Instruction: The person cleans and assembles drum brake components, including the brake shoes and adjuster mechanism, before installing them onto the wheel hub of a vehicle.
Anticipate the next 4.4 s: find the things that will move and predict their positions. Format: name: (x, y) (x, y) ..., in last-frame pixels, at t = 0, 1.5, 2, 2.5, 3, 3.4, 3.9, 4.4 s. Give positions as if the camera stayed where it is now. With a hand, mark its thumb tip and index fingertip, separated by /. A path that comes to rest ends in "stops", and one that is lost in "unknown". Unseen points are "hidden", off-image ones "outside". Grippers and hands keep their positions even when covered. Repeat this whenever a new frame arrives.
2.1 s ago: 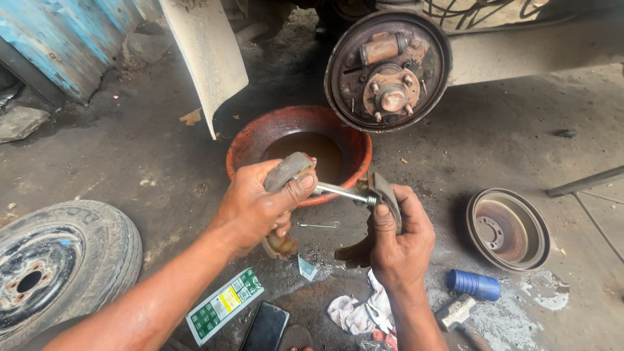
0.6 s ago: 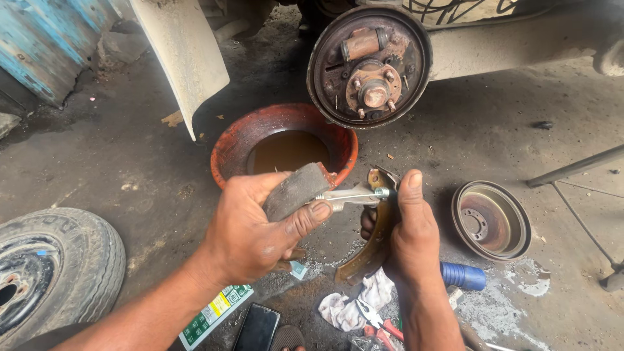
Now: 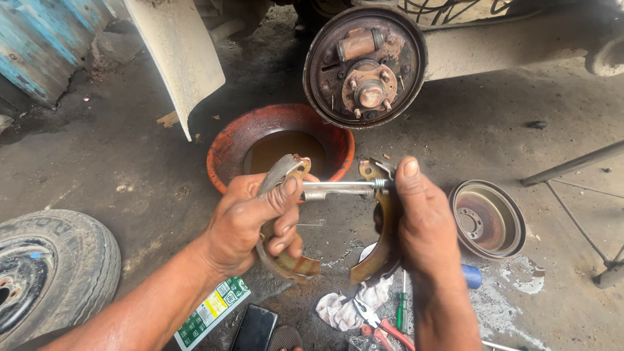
brake shoe pair with adjuster and springs: (333, 203) (325, 196) (329, 197) (313, 181) (307, 172) (314, 173) (316, 171) (327, 185)
left hand: (294, 179)/(319, 192) (309, 187)/(299, 186) (302, 203)/(315, 172) (277, 170)/(296, 166) (278, 164)/(289, 154) (292, 169)/(298, 157) (295, 178)/(297, 160) (312, 188)/(317, 176)
right hand: (416, 163)/(385, 195) (389, 160)/(373, 192) (405, 151)/(373, 177) (385, 173)/(392, 164) (348, 196)/(348, 184) (344, 204)/(347, 191) (361, 190)/(346, 191) (381, 174)/(381, 172)

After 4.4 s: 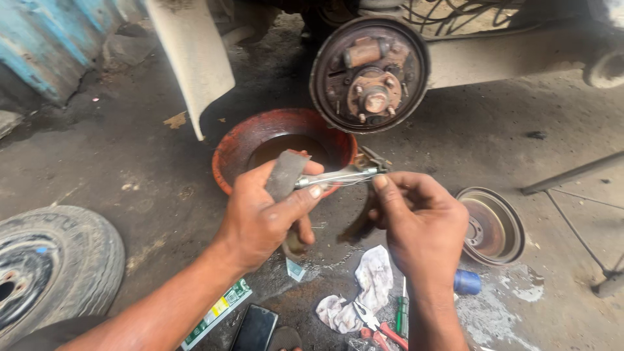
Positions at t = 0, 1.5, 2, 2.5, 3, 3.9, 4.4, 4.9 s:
brake shoe pair with adjuster and springs: (331, 187) (323, 194) (320, 188) (337, 202) (325, 210) (332, 208) (332, 217) (316, 240)
left hand: (317, 188)/(321, 178) (303, 196)/(316, 189) (296, 189)/(305, 178) (314, 208)/(322, 193) (298, 209)/(307, 198) (311, 206)/(317, 198) (311, 219)/(319, 206) (315, 249)/(321, 182)
right hand: (384, 177)/(383, 176) (370, 180)/(380, 171) (360, 195)/(371, 188) (383, 189)/(393, 185) (375, 192)/(384, 181) (365, 195)/(372, 193) (377, 203)/(403, 185) (335, 223)/(344, 201)

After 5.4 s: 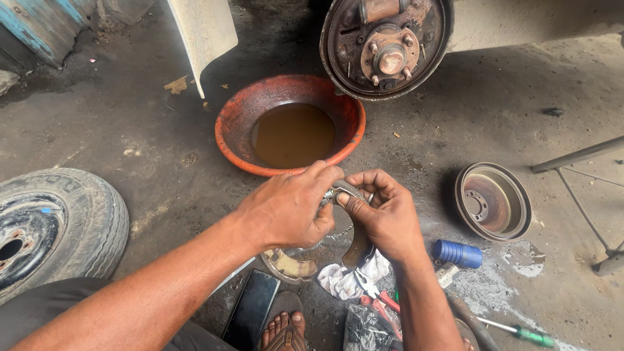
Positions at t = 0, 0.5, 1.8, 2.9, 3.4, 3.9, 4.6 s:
brake shoe pair with adjuster and springs: (317, 226) (319, 231) (324, 243) (338, 229) (346, 211) (324, 227) (271, 209)
left hand: (324, 208)/(335, 174) (326, 210)/(330, 179) (339, 217)/(337, 191) (337, 209)/(331, 182) (342, 227)/(339, 197) (338, 218)/(343, 177) (296, 184)/(301, 162)
right hand: (342, 198)/(349, 183) (344, 207)/(347, 190) (349, 222)/(350, 196) (343, 209)/(348, 207) (350, 213)/(352, 216) (343, 207)/(341, 210) (401, 325)/(395, 313)

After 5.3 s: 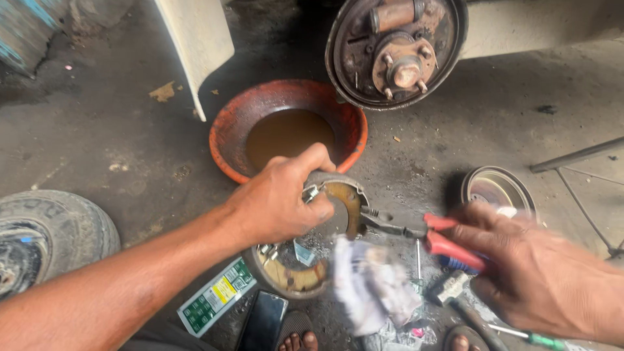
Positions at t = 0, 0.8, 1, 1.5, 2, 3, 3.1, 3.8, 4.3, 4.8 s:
brake shoe pair with adjuster and springs: (307, 226) (323, 247) (325, 251) (334, 252) (336, 262) (347, 268) (348, 270) (333, 217) (315, 204) (317, 209)
red-handled pliers: (427, 237) (422, 229) (426, 233) (428, 259) (428, 277) (440, 280) (438, 288) (413, 270) (407, 259) (405, 238)
stained white rag: (371, 283) (345, 328) stops
left hand: (327, 198)/(327, 173) (344, 218)/(346, 187) (349, 224)/(352, 192) (360, 228)/(368, 194) (354, 235)/(361, 203) (358, 249)/(377, 218) (356, 256)/(370, 227) (334, 201)/(350, 182) (309, 176)/(322, 157) (321, 178)/(327, 156)
right hand: (475, 280)/(433, 226) (466, 280)/(443, 230) (461, 282)/(438, 228) (464, 311)/(463, 285) outside/(428, 308) (482, 339)/(441, 276) (491, 348)/(443, 291) (403, 320)/(384, 296) (427, 322)/(380, 285) (408, 295)/(404, 232)

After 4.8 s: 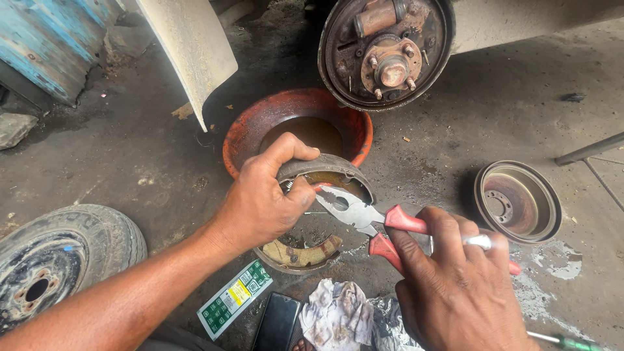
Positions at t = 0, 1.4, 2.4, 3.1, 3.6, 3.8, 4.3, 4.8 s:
brake shoe pair with adjuster and springs: (307, 207) (318, 213) (328, 239) (352, 169) (357, 169) (354, 172) (367, 172) (358, 161)
red-handled pliers: (385, 229) (371, 247) (425, 321) stops
left hand: (309, 178)/(314, 157) (319, 200)/(333, 168) (353, 217)/(349, 158) (317, 136)/(310, 157) (280, 124)/(317, 140) (277, 129)/(316, 146) (304, 157)/(305, 164) (307, 143)/(322, 141)
right hand: (406, 289)/(396, 226) (394, 310)/(378, 294) (359, 213)/(350, 185) (419, 160)/(411, 131) (435, 162)/(418, 137) (439, 164)/(409, 137) (485, 129)/(428, 123) (448, 134)/(412, 125)

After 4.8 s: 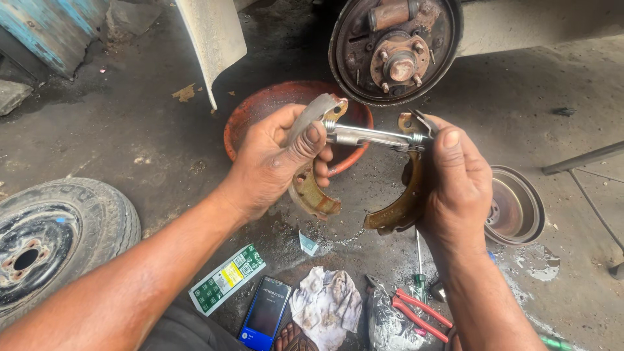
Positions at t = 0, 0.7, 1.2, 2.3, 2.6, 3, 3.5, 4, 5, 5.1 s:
brake shoe pair with adjuster and springs: (363, 152) (350, 165) (350, 152) (354, 163) (354, 162) (354, 159) (355, 155) (394, 76) (395, 46) (398, 47)
left hand: (317, 129)/(328, 130) (306, 111)/(315, 147) (305, 101)/(324, 135) (299, 104)/(326, 141) (297, 101)/(319, 139) (296, 92)/(331, 131) (301, 89)/(333, 134) outside/(367, 53) outside/(363, 51) outside/(358, 53)
right hand: (452, 133)/(417, 121) (431, 140)/(399, 131) (427, 123)/(398, 113) (413, 166)/(399, 148) (405, 165)/(394, 146) (415, 160)/(399, 141) (400, 145)/(398, 143) (460, 48)/(432, 58) (437, 16)/(431, 19) (443, 13)/(434, 15)

